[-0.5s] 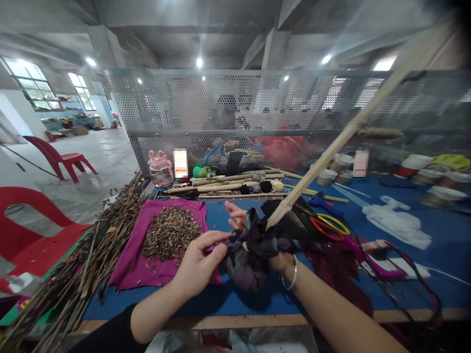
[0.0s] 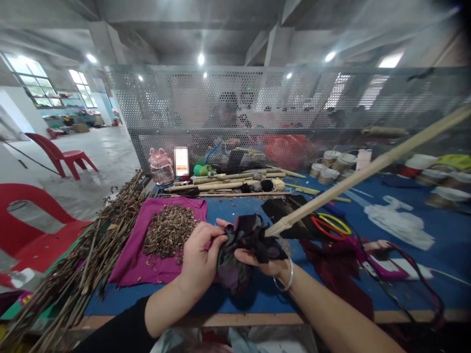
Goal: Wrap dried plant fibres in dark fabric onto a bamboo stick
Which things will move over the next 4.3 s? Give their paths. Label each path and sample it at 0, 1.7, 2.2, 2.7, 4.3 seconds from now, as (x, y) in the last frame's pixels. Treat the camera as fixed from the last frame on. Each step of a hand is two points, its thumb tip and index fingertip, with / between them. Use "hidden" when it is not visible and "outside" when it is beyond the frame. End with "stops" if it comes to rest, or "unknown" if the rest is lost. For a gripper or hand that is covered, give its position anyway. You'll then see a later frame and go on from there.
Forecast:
long bamboo stick: hidden (230, 116) (360, 262) (265, 132) (221, 131)
dark patterned fabric bundle: (243, 253) (238, 227) (242, 233) (245, 239) (239, 234)
left hand: (223, 236)/(226, 241) (249, 236)/(245, 228) unknown

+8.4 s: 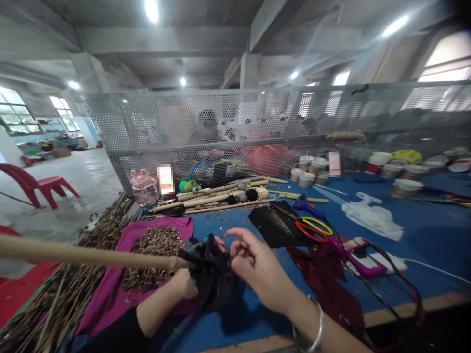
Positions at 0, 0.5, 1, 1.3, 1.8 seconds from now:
long bamboo stick: hidden (200, 136) (256, 139) (282, 131) (217, 158)
dark patterned fabric bundle: hidden (229, 252) (219, 242) (225, 247) (229, 261)
right hand: (231, 260)/(226, 239) (229, 273)/(217, 249) (212, 243)/(207, 237) (224, 228)/(221, 233) (218, 240)/(219, 249)

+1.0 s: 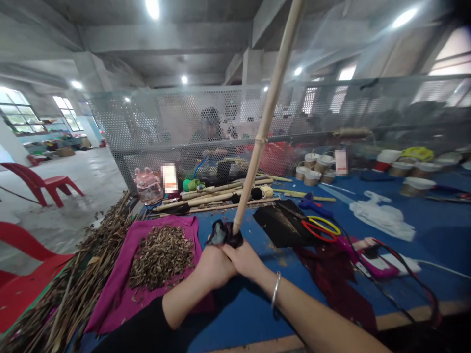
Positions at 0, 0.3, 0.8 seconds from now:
long bamboo stick: (263, 135) (291, 126) (222, 155)
dark patterned fabric bundle: (225, 241) (232, 246) (236, 261)
left hand: (247, 265)/(248, 249) (241, 277)/(234, 238) (236, 273)/(251, 259)
right hand: (219, 242)/(213, 236) (230, 227)/(227, 232) (225, 239)/(226, 249)

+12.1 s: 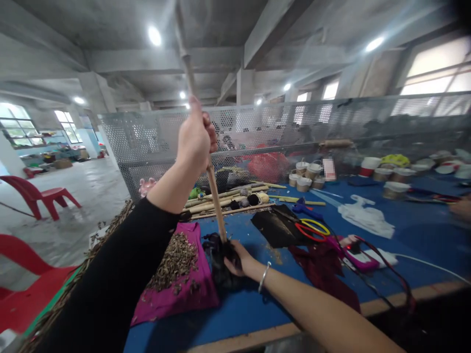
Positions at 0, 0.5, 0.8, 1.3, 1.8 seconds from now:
long bamboo stick: (202, 139) (226, 184) (249, 183) (224, 163) (198, 161)
dark patterned fabric bundle: hidden (230, 284) (242, 281) (230, 282) (231, 274)
left hand: (187, 96)/(211, 122) (224, 255)/(229, 263) (220, 227)/(221, 232) (231, 306)/(252, 297) (246, 295)/(256, 277)

